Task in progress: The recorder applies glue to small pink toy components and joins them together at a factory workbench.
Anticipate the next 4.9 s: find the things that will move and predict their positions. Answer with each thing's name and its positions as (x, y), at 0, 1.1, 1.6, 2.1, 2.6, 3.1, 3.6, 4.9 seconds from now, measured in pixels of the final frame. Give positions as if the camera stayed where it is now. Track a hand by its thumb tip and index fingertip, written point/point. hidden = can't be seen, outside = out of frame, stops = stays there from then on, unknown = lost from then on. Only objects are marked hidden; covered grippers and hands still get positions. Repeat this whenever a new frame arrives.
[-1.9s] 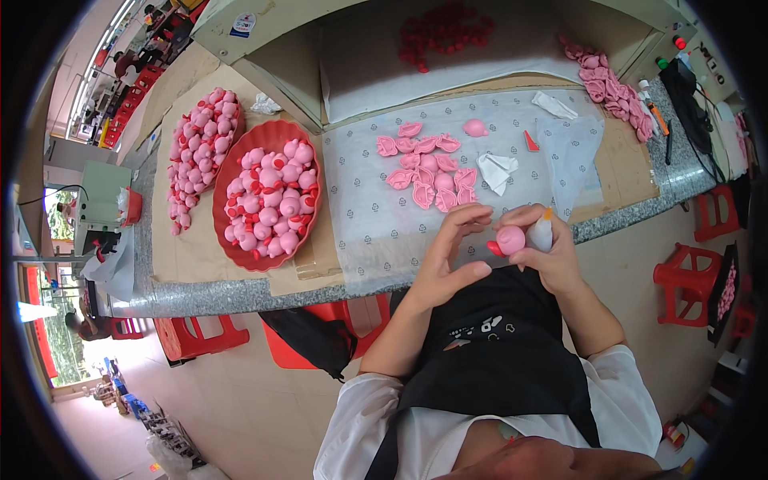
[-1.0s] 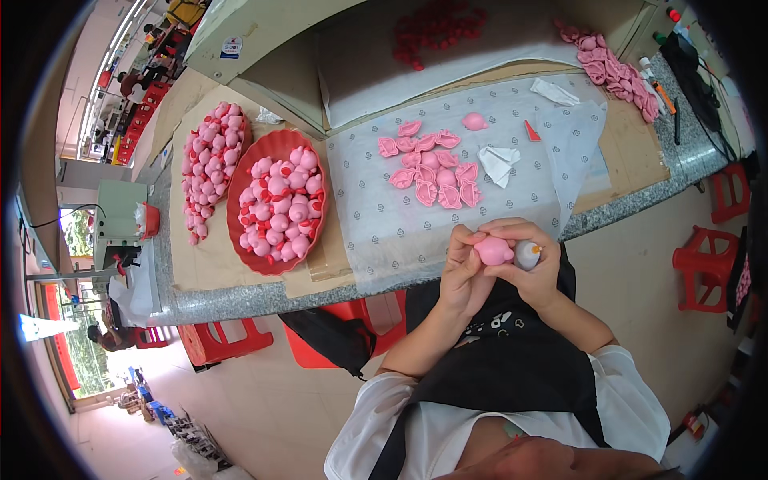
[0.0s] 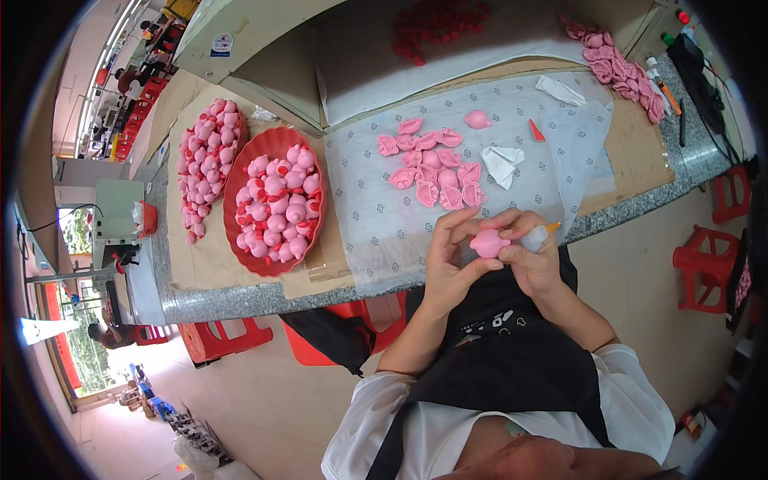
glue bottle with orange nozzle: (536, 238) (509, 217) (549, 203) (507, 262) (550, 212) (535, 235) (540, 227) (546, 197)
pink toy figure with red feet: (488, 244) (474, 241) (467, 231) (471, 226) (474, 221) (486, 238) (494, 242) (455, 220)
crumpled white tissue: (502, 164) (468, 221) (509, 201) (473, 228) (514, 202) (498, 206) (498, 206) (506, 210)
left hand: (499, 268)/(480, 221) (452, 233)/(473, 208) (484, 245)/(463, 213) (481, 236)/(467, 216) (489, 233)/(470, 204) (491, 260)/(473, 230) (508, 263)/(485, 232) (436, 214)/(457, 218)
right hand: (502, 252)/(510, 241) (479, 237)/(478, 216) (515, 213)/(518, 199) (485, 249)/(481, 234) (520, 219)/(523, 197) (498, 253)/(507, 236) (510, 250)/(515, 236) (516, 202)/(514, 193)

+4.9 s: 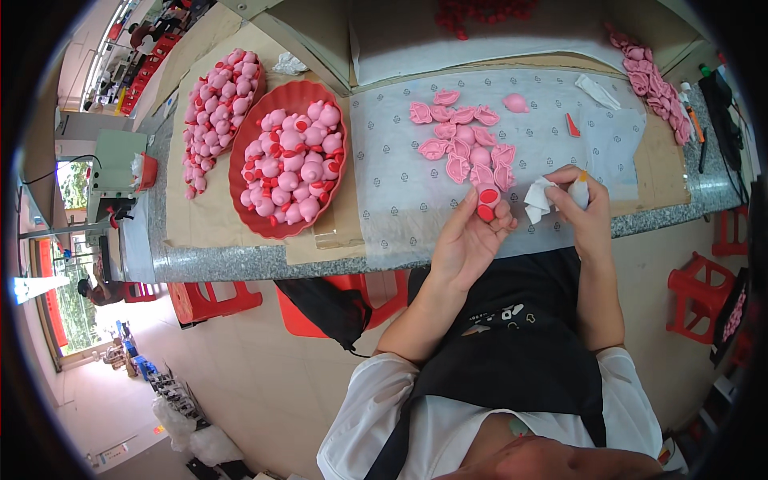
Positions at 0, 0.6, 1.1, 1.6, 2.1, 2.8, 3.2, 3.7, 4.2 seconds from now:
glue bottle with orange nozzle: (578, 193) (554, 200) (596, 197) (570, 212) (559, 197) (533, 12) (538, 25) (587, 35) (570, 168)
pink toy figure with red feet: (487, 200) (505, 225) (514, 212) (511, 206) (518, 205) hidden hidden hidden hidden
crumpled white tissue: (538, 199) (522, 225) (553, 206) (551, 169) stops
pink toy half shell: (516, 103) (516, 103) (516, 103) (516, 103) (516, 103) (516, 103) (511, 111) (502, 124) (523, 171)
red toy feet piece: hidden hidden hidden hidden hidden hidden hidden (567, 37) (535, 161)
left hand: (468, 191)/(489, 198) (499, 227)/(503, 205) (520, 230)/(508, 195) (491, 198)/(521, 195) (499, 197)/(529, 200) (425, 122)/(412, 95) (525, 116)/(510, 96) (509, 126)/(505, 105) (521, 179)/(518, 162)
right hand: (549, 192)/(547, 184) (520, 209)/(521, 205) (560, 200)/(570, 191) (542, 211)/(541, 174) (529, 207)/(516, 180) (529, 20)/(529, 5) (532, 28)/(529, 9) (567, 48)/(559, 34) (536, 177)/(533, 154)

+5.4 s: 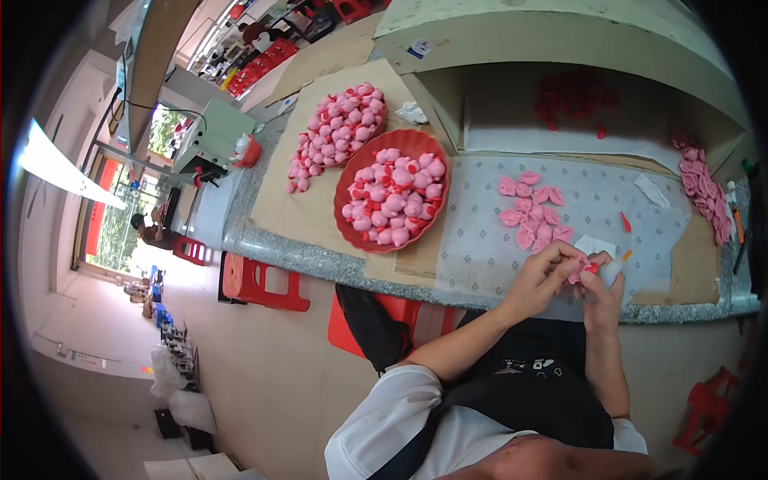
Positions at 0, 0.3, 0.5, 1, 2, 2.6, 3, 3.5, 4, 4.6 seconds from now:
glue bottle with orange nozzle: (610, 271) (611, 272) (603, 283) (613, 281) (592, 329) (592, 331) (592, 331) (592, 328) (598, 327) (609, 322)
pink toy half shell: (578, 270) (581, 274) (573, 286) (546, 258) (563, 281) (565, 283) stops
red toy feet piece: (590, 269) (588, 281) (581, 294) (549, 272) (557, 296) (558, 298) (558, 299) (560, 301) (563, 302) (567, 301)
left hand: (575, 264)/(580, 258) (575, 291)/(580, 253) (565, 311)/(575, 269) (528, 265)/(547, 239) (542, 282)/(571, 266) (546, 286)/(572, 270) (545, 286)/(572, 269) (546, 289)/(572, 271) (549, 293)/(573, 272) (550, 296)/(573, 268)
right hand: (585, 272)/(589, 269) (588, 275)/(590, 274) (582, 288)/(581, 280) (606, 296)/(614, 260) (561, 344)/(602, 323) (558, 348)/(602, 323) (559, 347)/(603, 323) (561, 343)/(602, 322) (565, 340)/(606, 320) (577, 330)/(617, 314)

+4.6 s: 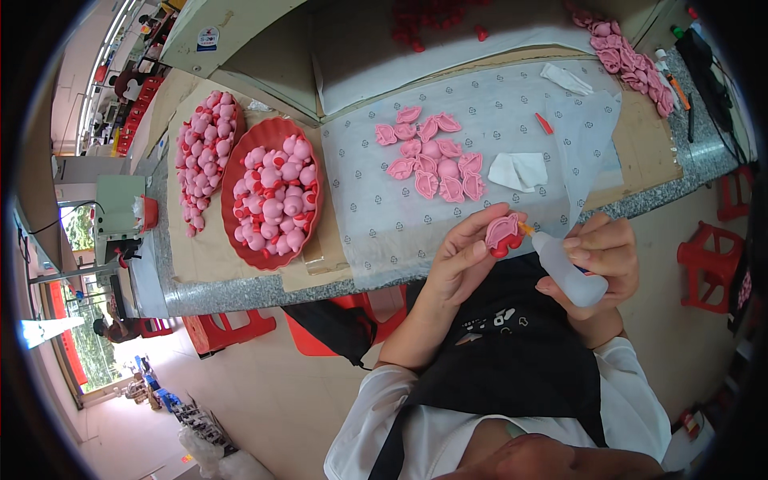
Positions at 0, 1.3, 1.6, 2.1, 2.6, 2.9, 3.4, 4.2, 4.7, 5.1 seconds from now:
glue bottle with orange nozzle: (568, 269) (561, 275) (570, 273) (576, 276) (561, 284) (555, 289) (550, 286) (647, 167) (632, 69) (646, 138)
pink toy half shell: (502, 229) (494, 223) (491, 223) (491, 223) (491, 221) (493, 224) (497, 226) (443, 213) (459, 209) (472, 206)
red toy feet piece: (506, 245) (501, 238) (498, 239) (497, 240) (497, 237) (498, 240) (501, 242) (451, 228) (467, 225) (479, 222)
left hand: (482, 248)/(500, 202) (477, 244)/(490, 196) (471, 240)/(489, 194) (468, 238)/(489, 192) (470, 238)/(490, 192) (471, 239)/(493, 196) (474, 241)/(496, 196) (424, 231)/(440, 186) unknown
right hand: (529, 287)/(575, 259) (526, 292)/(571, 268) (532, 294)/(580, 261) (535, 297)/(587, 265) (524, 309)/(573, 274) (520, 315)/(569, 280) (516, 313)/(563, 276) (637, 175)/(652, 161) (626, 73)/(633, 64) (634, 139)/(637, 125)

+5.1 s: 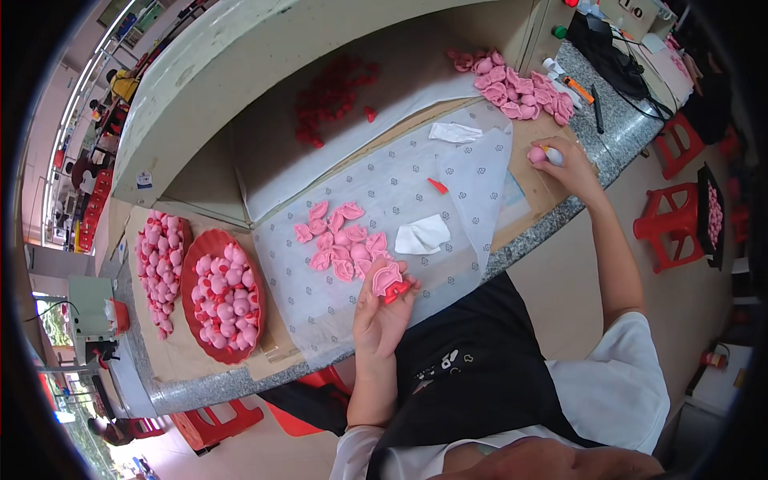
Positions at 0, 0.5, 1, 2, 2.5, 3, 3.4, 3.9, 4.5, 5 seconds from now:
glue bottle with orange nozzle: (553, 156) (484, 268) (468, 281) (443, 277) (464, 308) (449, 305) (454, 301) (455, 290) (455, 237) (424, 283)
crumpled white tissue: (422, 235) (422, 235) (422, 235) (422, 235) (422, 235) (422, 235) (422, 235) (422, 235) (422, 233) (381, 301)
pink toy half shell: (386, 278) (422, 277) (420, 288) (413, 300) (424, 309) (405, 306) (402, 311) (406, 301) (374, 295) (380, 294)
red toy feet piece: (396, 290) (426, 294) (426, 304) (428, 312) (406, 314) hidden hidden hidden (386, 305) (394, 302)
pink toy half shell: (536, 155) (443, 277) (430, 290) (420, 298) (427, 312) (408, 310) (404, 314) (408, 305) (378, 292) (385, 292)
left hand: (368, 296)/(382, 258) (403, 290)/(420, 256) (414, 299)/(422, 257) (422, 321)/(426, 281) (420, 322)/(412, 300) (396, 317)/(394, 305) (386, 324)/(388, 312) (394, 318)/(393, 303) (350, 294)/(382, 279) (372, 299)/(391, 280)
right hand: (541, 162)/(542, 147) (456, 290)/(444, 261) (440, 305)/(427, 276) (429, 289)/(418, 291) (426, 328)/(428, 296) (411, 328)/(412, 300) (416, 326)/(423, 310) (419, 312)/(430, 300) (456, 241)/(440, 229) (397, 301)/(391, 289)

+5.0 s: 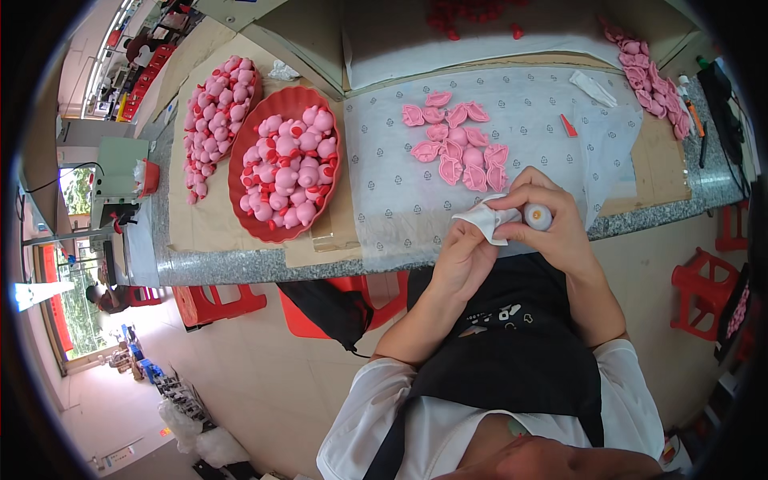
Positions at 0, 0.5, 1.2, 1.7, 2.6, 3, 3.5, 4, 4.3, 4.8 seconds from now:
glue bottle with orange nozzle: (538, 216) (589, 189) (569, 214) (594, 203) (555, 244) (542, 251) (524, 232) (527, 39) (568, 85) (566, 200)
crumpled white tissue: (485, 220) (547, 181) (524, 212) (562, 184) (536, 152) stops
pink toy half shell: (483, 211) (491, 213) (495, 219) (490, 216) (519, 231) (504, 228) (453, 197) hidden hidden hidden
red toy feet piece: (495, 226) (507, 226) (483, 228) (478, 228) (498, 230) hidden hidden hidden hidden hidden
pink toy half shell: (489, 211) (497, 213) (498, 222) (493, 219) (520, 236) (507, 232) (456, 201) hidden hidden hidden
red toy feet piece: (517, 31) (517, 31) (517, 31) (517, 31) (517, 31) (517, 31) (517, 31) (532, 59) (541, 79) (531, 187)
pink toy half shell: hidden hidden hidden hidden (475, 177) (475, 177) (475, 177) (475, 177) (489, 183) (512, 192)
left hand: (474, 214)/(496, 201) (482, 211)/(506, 197) (513, 228)/(492, 210) (511, 226)/(488, 203) (522, 251)/(509, 222) (492, 235)/(493, 224) (457, 211)/(452, 186) (362, 138)/(344, 104) (486, 170)/(485, 150) (494, 191)/(487, 171)
right hand: (501, 226)/(501, 210) (563, 177)/(561, 185) (527, 210)/(529, 204) (568, 191)/(573, 186) (515, 247)/(521, 212) (505, 246)/(510, 216) (502, 222)/(495, 181) (538, 47)/(519, 28) (542, 86)/(545, 66) (531, 199)/(535, 178)

